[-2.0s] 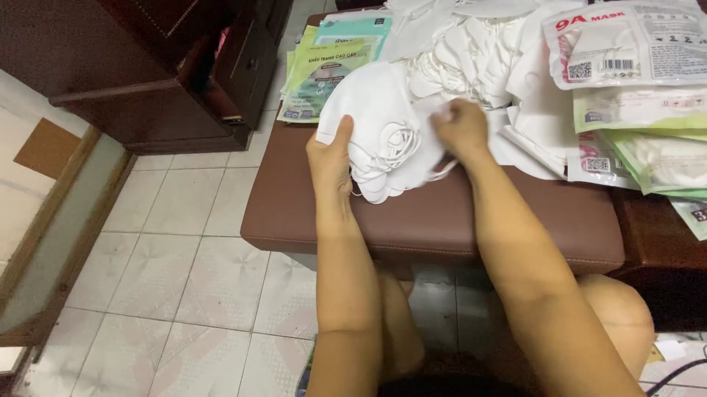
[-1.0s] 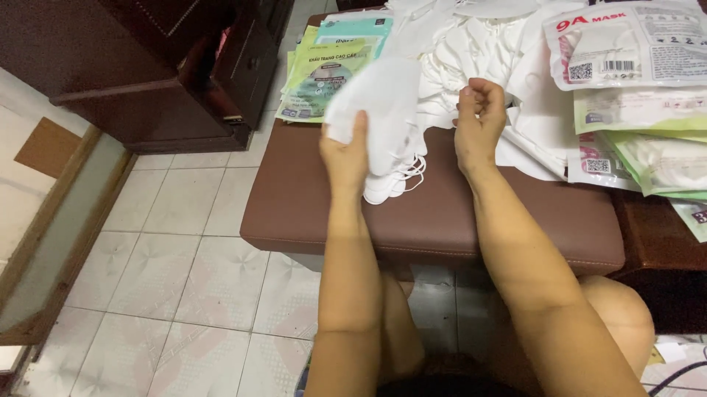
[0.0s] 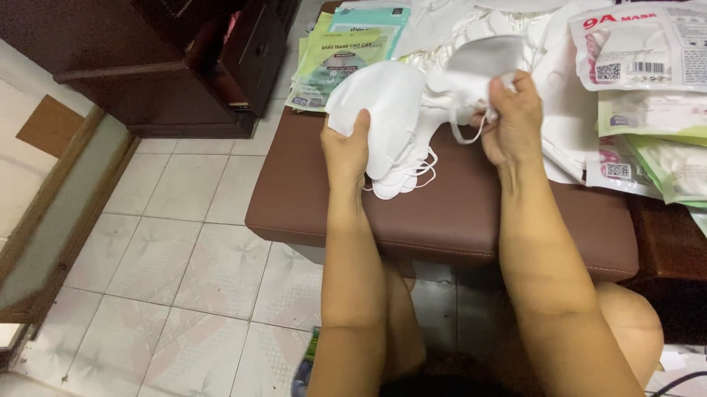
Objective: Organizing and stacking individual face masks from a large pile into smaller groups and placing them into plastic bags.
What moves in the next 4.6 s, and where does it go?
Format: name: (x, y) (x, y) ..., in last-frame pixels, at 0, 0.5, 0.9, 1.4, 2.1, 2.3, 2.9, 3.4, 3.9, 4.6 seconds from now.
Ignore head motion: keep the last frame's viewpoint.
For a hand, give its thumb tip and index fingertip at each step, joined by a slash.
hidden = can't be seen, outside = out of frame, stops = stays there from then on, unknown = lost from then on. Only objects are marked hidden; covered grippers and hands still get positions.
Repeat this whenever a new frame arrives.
stack of white face masks: (378, 115) (393, 118) (340, 100) (334, 102) (383, 126) (373, 121) (340, 110) (379, 123) (347, 108) (355, 112)
white face mask: (482, 75) (413, 105) hidden hidden hidden hidden hidden hidden hidden hidden
white face mask: hidden hidden (405, 144) (407, 124) (396, 124) hidden hidden hidden hidden hidden
white face mask: hidden hidden hidden hidden hidden hidden (402, 147) (392, 116) hidden hidden
white face mask: hidden hidden hidden hidden hidden hidden hidden hidden (400, 157) (441, 90)
left hand: (363, 116)/(355, 106) (402, 115)/(395, 105) (335, 103)/(319, 103) (335, 101)/(314, 101) (406, 114)/(381, 112) (367, 110)/(345, 111) (332, 102)/(314, 104) (368, 97)/(359, 105) (335, 106)/(320, 107) (352, 107)/(328, 108)
right hand: (495, 81)/(502, 76) (432, 113)/(455, 79) (414, 138)/(440, 106) (440, 122)/(438, 112) (424, 129)/(425, 116) (436, 111)/(435, 100) (419, 134)/(420, 123) (419, 122)/(422, 113) (410, 155)/(416, 128) (460, 100)/(463, 90)

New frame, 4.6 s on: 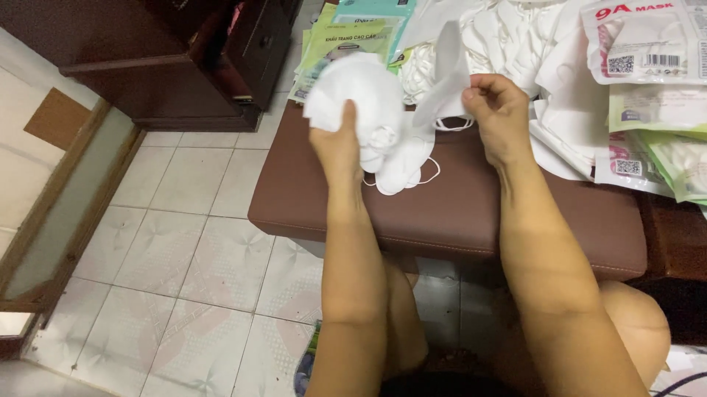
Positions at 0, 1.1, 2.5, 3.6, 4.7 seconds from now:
stack of white face masks: (356, 106) (382, 109) (351, 107) (395, 134) (352, 98)
white face mask: hidden hidden (408, 153) (418, 125) hidden
left hand: (353, 101)/(329, 102) (364, 111)/(361, 85) (340, 93)/(332, 96) (397, 115)/(395, 111) (332, 97)/(328, 94)
right hand: (464, 93)/(466, 81) (429, 137)/(430, 130) (416, 132)/(431, 107) (452, 89)/(457, 83) (427, 122)/(447, 97)

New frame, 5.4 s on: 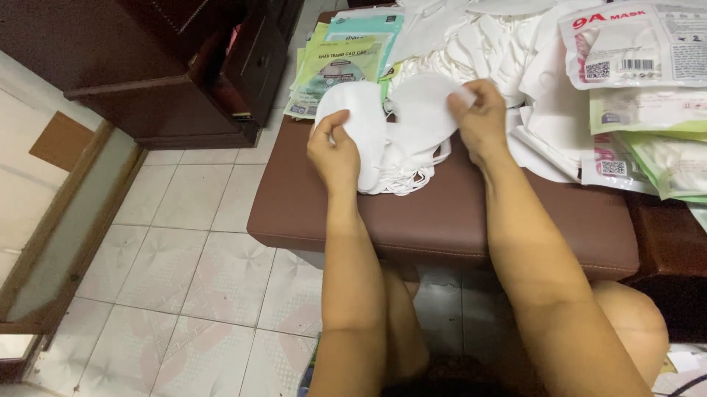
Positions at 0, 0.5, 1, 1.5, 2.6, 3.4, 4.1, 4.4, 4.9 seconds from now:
stack of white face masks: (353, 128) (388, 142) (353, 129) (347, 129) (380, 141) (374, 138) (385, 158) (358, 132) (356, 128)
white face mask: (424, 112) (398, 137) hidden hidden hidden hidden hidden hidden hidden
white face mask: hidden hidden (412, 148) (406, 147) (397, 130) hidden hidden hidden hidden
white face mask: hidden hidden hidden hidden hidden (444, 101) (398, 139) hidden hidden
left hand: (338, 131)/(348, 116) (387, 122)/(379, 115) (332, 132)/(346, 117) (326, 130)/(338, 113) (360, 123)/(359, 116) (350, 125)/(326, 87) (389, 125)/(384, 127) (334, 126)/(322, 112) (330, 123)/(331, 106)
right hand: (451, 97)/(458, 89) (420, 105)/(429, 101) (414, 140)/(432, 124) (417, 137)/(424, 130) (434, 102)/(438, 100) (463, 91)/(468, 87) (408, 127)/(417, 126) (423, 128)/(433, 116) (423, 143)/(427, 133)

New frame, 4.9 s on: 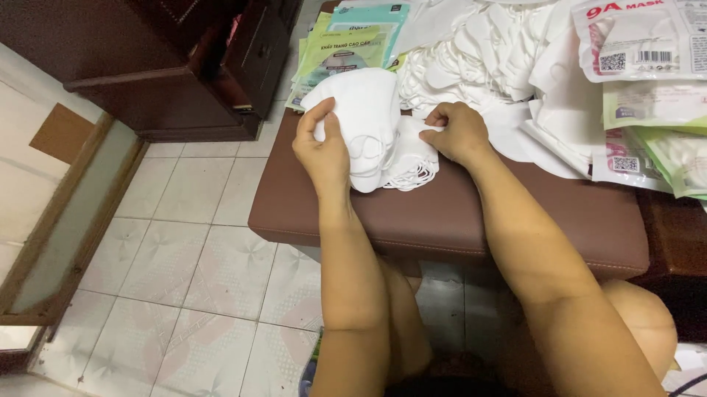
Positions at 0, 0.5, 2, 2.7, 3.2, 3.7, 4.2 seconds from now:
stack of white face masks: (358, 121) (360, 120) (353, 115) (352, 130) (390, 145) (340, 119) (343, 120)
white face mask: hidden hidden (412, 146) (443, 78) (396, 132) hidden hidden
left hand: (332, 115)/(333, 99) (335, 115)/(337, 101) (320, 104)/(323, 104) (332, 127)/(334, 114) (382, 119)/(372, 116) (305, 108)/(305, 111) (312, 106)/(310, 110)
right hand: (427, 136)/(431, 127) (424, 136)/(436, 109) (420, 135)/(425, 123) (484, 73)/(494, 62) (428, 100)/(427, 96) (415, 142)/(425, 119) (440, 121)/(441, 112)

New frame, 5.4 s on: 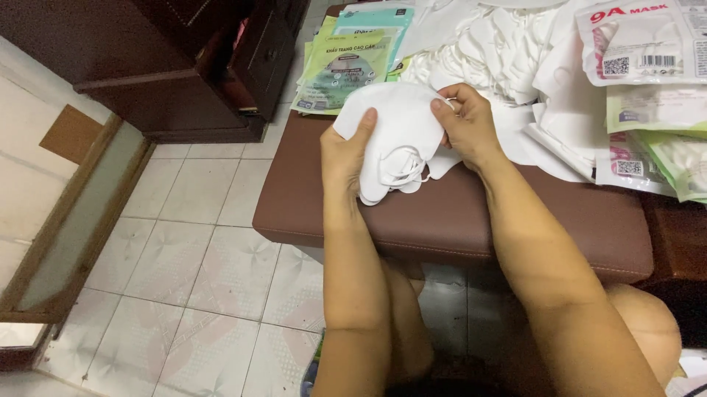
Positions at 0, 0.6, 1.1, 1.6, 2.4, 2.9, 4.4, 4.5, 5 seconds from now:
stack of white face masks: (384, 141) (382, 137) (383, 139) (390, 148) (368, 128) (365, 130) (366, 124) (373, 127) (390, 135)
white face mask: (444, 161) (444, 151) (452, 89) (407, 131) hidden hidden hidden hidden hidden
white face mask: hidden hidden hidden hidden (425, 145) (464, 82) hidden hidden hidden
white face mask: hidden hidden hidden hidden hidden (438, 152) (448, 91) (437, 96) (425, 118)
left hand: (376, 112)/(368, 117) (364, 119)/(352, 117) (367, 124)/(362, 122) (381, 122)/(370, 120) (346, 111)/(333, 113) (345, 118)/(339, 116) (351, 117)/(344, 113) (362, 117)/(352, 113) (386, 97)/(379, 105)
right hand: (436, 100)/(438, 98) (446, 145)/(456, 132) (482, 77)/(489, 73) (435, 103)/(443, 98) (418, 143)/(429, 121) (506, 71)/(507, 63) (468, 88)/(482, 70) (455, 97)/(465, 69) (419, 110)/(442, 99)

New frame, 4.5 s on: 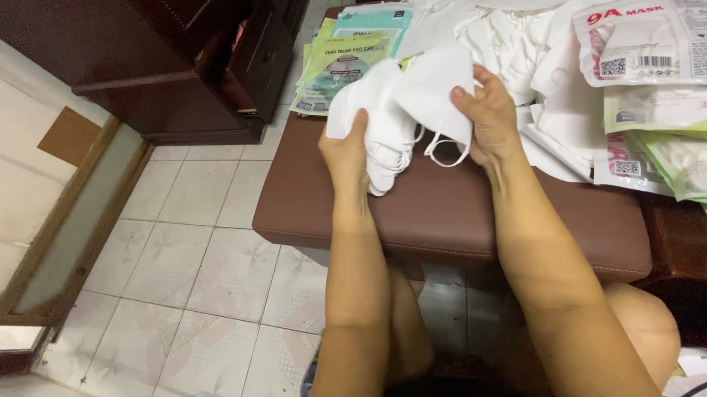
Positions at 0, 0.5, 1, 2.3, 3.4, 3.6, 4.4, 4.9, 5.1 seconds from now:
stack of white face masks: (373, 126) (390, 134) (400, 128) (396, 123) (390, 120) (370, 114) (388, 127) (407, 147) (397, 144)
white face mask: (437, 95) (426, 117) (484, 77) hidden hidden hidden hidden hidden hidden
white face mask: hidden hidden hidden hidden (472, 154) (472, 154) (471, 159) (428, 119) (405, 133)
left hand: (362, 116)/(353, 112) (387, 96)/(379, 104) (377, 108)/(370, 109) (375, 112)/(339, 86) (363, 129)/(376, 118) (347, 127)/(356, 114) (361, 127)/(374, 112) (388, 104)/(395, 111) (374, 118)/(369, 116)
right hand: (456, 96)/(466, 68) (419, 108)/(442, 98) (507, 65)/(521, 66) (494, 138)/(499, 113) (469, 106)/(467, 79) (453, 127)/(456, 89) (451, 150)/(453, 137) (459, 89)/(459, 93) (434, 107)/(439, 108)

